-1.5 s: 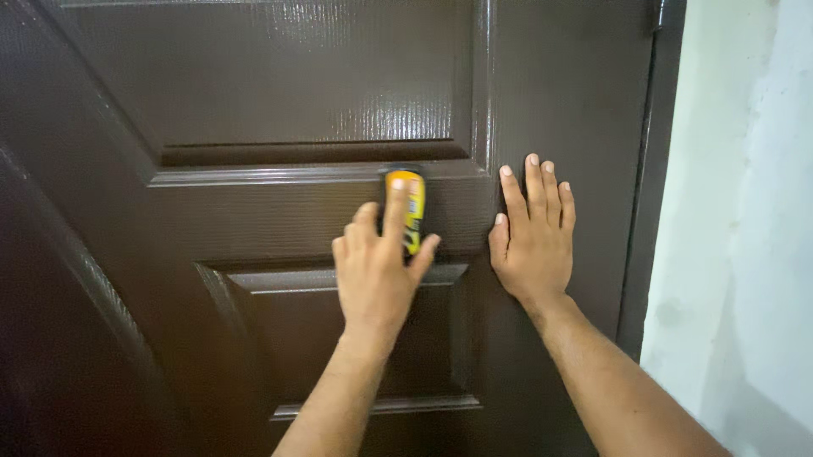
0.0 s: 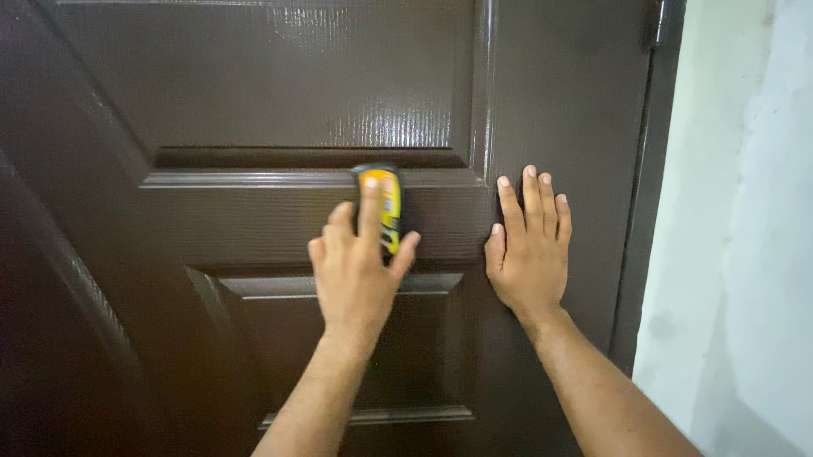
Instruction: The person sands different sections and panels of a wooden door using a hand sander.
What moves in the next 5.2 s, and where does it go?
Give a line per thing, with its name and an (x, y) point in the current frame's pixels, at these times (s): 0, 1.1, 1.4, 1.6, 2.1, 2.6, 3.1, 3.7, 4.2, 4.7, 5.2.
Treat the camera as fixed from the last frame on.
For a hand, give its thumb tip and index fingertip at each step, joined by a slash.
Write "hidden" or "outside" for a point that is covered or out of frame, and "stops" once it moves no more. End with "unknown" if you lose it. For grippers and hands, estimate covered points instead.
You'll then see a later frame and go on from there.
yellow and black hand sander: (380, 212) (424, 243) (364, 214) (369, 215) (381, 228) (411, 238) (378, 224) (352, 223) (329, 224) (371, 233) (393, 234)
left hand: (414, 241)/(367, 185) (438, 277)/(434, 216) (393, 238)/(352, 184) (399, 240)/(356, 187) (407, 252)/(372, 196) (430, 271)/(414, 208) (409, 252)/(367, 192) (393, 245)/(336, 193) (369, 247)/(311, 197) (400, 264)/(365, 203) (420, 270)/(392, 205)

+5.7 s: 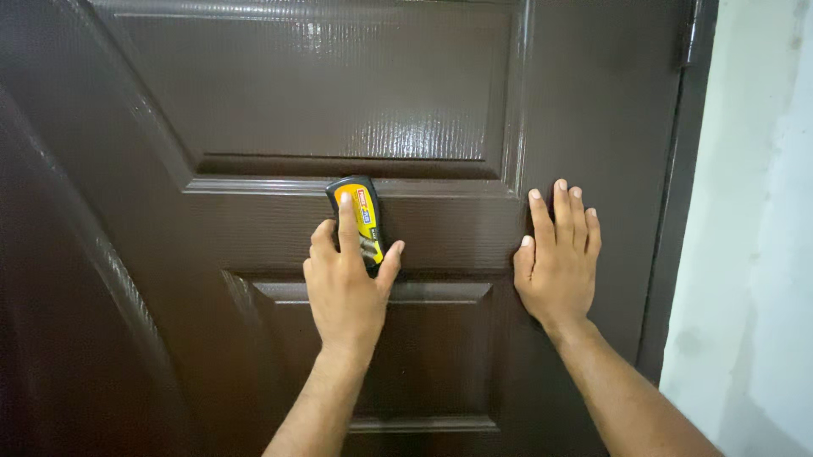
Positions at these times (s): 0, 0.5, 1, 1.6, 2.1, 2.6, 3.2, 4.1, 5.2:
yellow and black hand sander: (360, 225) (415, 242) (400, 240) (362, 229) (367, 231) (405, 243) (372, 242) (264, 227) (248, 210)
left hand: (398, 247)/(342, 199) (441, 273)/(410, 211) (430, 267)/(391, 211) (395, 250)/(345, 203) (400, 255)/(350, 203) (424, 280)/(404, 214) (395, 280)/(371, 211) (300, 253)/(249, 196) (284, 223)/(224, 172)
right hand: (529, 241)/(538, 195) (528, 241)/(537, 196) (530, 240)/(538, 197) (531, 241)/(540, 198) (530, 243)/(539, 198) (530, 242)/(540, 197) (506, 226)/(539, 188) (380, 243)/(372, 198) (384, 243)/(374, 199)

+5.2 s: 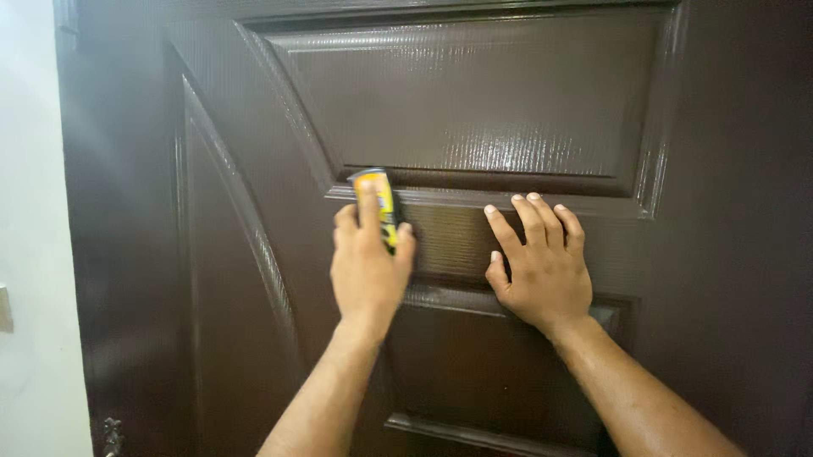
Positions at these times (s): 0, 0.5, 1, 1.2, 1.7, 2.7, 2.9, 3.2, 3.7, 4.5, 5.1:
yellow and black hand sander: (377, 215) (350, 208) (417, 213) (372, 208) (433, 210) (487, 221) (492, 228) (500, 220) (517, 215) (543, 212) (545, 176)
left hand: (406, 228)/(362, 180) (379, 221)/(334, 179) (435, 238)/(409, 181) (402, 224)/(358, 180) (451, 236)/(427, 179) (473, 260)/(474, 192) (460, 258)/(460, 188) (451, 252)/(452, 195) (458, 238)/(452, 193) (458, 239)/(447, 195) (426, 211)/(433, 187)
right hand: (496, 254)/(491, 211) (496, 255)/(491, 212) (495, 253)/(491, 211) (495, 252)/(491, 210) (496, 254)/(492, 210) (486, 265)/(502, 209) (472, 261)/(506, 203) (495, 260)/(513, 194) (503, 239)/(526, 190) (535, 233)/(568, 192) (525, 197)/(566, 157)

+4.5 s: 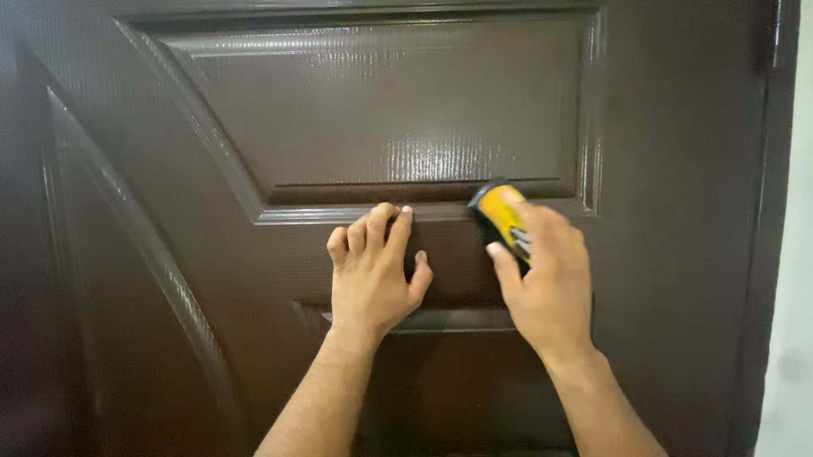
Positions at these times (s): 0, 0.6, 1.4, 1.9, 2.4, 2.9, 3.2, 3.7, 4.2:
yellow and black hand sander: (508, 222) (504, 184) (391, 173) (385, 147) (397, 138) (325, 175) (336, 132) (333, 154) (299, 163)
left hand: (421, 258)/(404, 211) (382, 231)/(386, 205) (328, 200)/(311, 157) (302, 199)/(300, 157) (280, 190)/(258, 148) (272, 189)/(249, 147) (271, 190)/(250, 148) (269, 190)/(248, 149) (265, 192)/(245, 148)
right hand: (501, 245)/(532, 200) (485, 207)/(524, 164) (382, 205)/(401, 152) (372, 183)/(402, 123) (383, 176)/(404, 114) (325, 222)/(324, 164) (329, 170)/(344, 111) (328, 201)/(332, 146) (305, 205)/(296, 142)

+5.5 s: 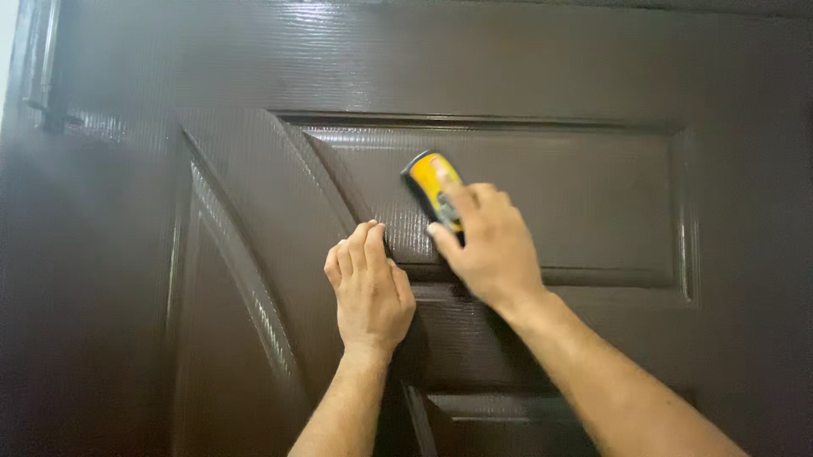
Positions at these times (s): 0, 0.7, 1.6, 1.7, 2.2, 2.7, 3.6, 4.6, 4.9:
yellow and black hand sander: (440, 197) (424, 182) (397, 195) (420, 215) (428, 196) (502, 198) (505, 238) (565, 240) (588, 212)
left hand: (392, 264)/(377, 225) (399, 264)/(373, 222) (402, 264)/(379, 231) (403, 264)/(382, 231) (405, 262)/(376, 215) (430, 276)/(413, 219) (455, 267)/(430, 222) (483, 249)/(437, 220) (487, 245)/(445, 218)
right hand: (434, 226)/(453, 174) (421, 217)/(430, 160) (406, 230)/(401, 173) (436, 251)/(414, 193) (433, 233)/(431, 178) (498, 235)/(504, 183) (510, 275)/(516, 225) (558, 281)/(569, 226) (568, 244)/(602, 184)

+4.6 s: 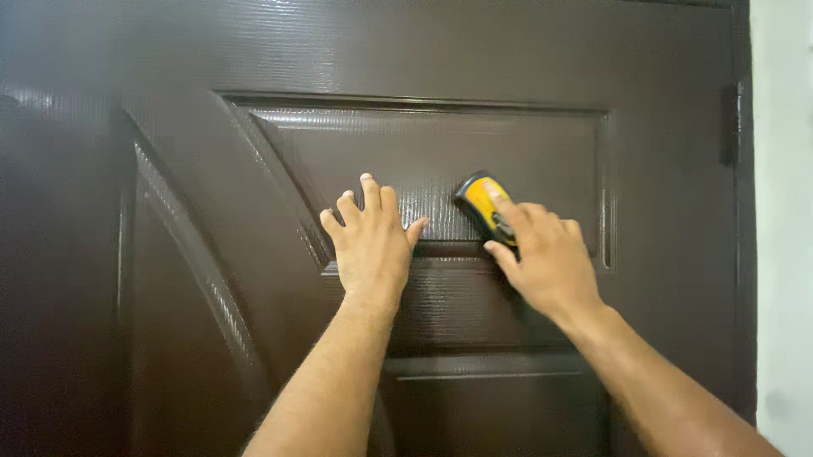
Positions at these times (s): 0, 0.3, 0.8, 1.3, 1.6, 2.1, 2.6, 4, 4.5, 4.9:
yellow and black hand sander: (493, 213) (513, 187) (523, 206) (481, 219) (555, 201) (503, 221) (572, 176) (547, 146) (522, 145) (495, 150)
left hand: (423, 223)/(380, 196) (427, 219)/(388, 194) (423, 219)/(417, 167) (427, 214)/(415, 172) (465, 223)/(421, 173) (464, 227)/(421, 172) (465, 225)/(419, 173) (462, 231)/(417, 172) (457, 234)/(418, 172) (453, 239)/(417, 175)
right hand: (487, 250)/(496, 200) (497, 216)/(526, 162) (511, 242)/(524, 193) (486, 256)/(489, 207) (537, 234)/(558, 188) (507, 254)/(513, 203) (553, 200)/(586, 154) (531, 167)/(558, 121) (499, 171)/(531, 118) (481, 179)/(513, 122)

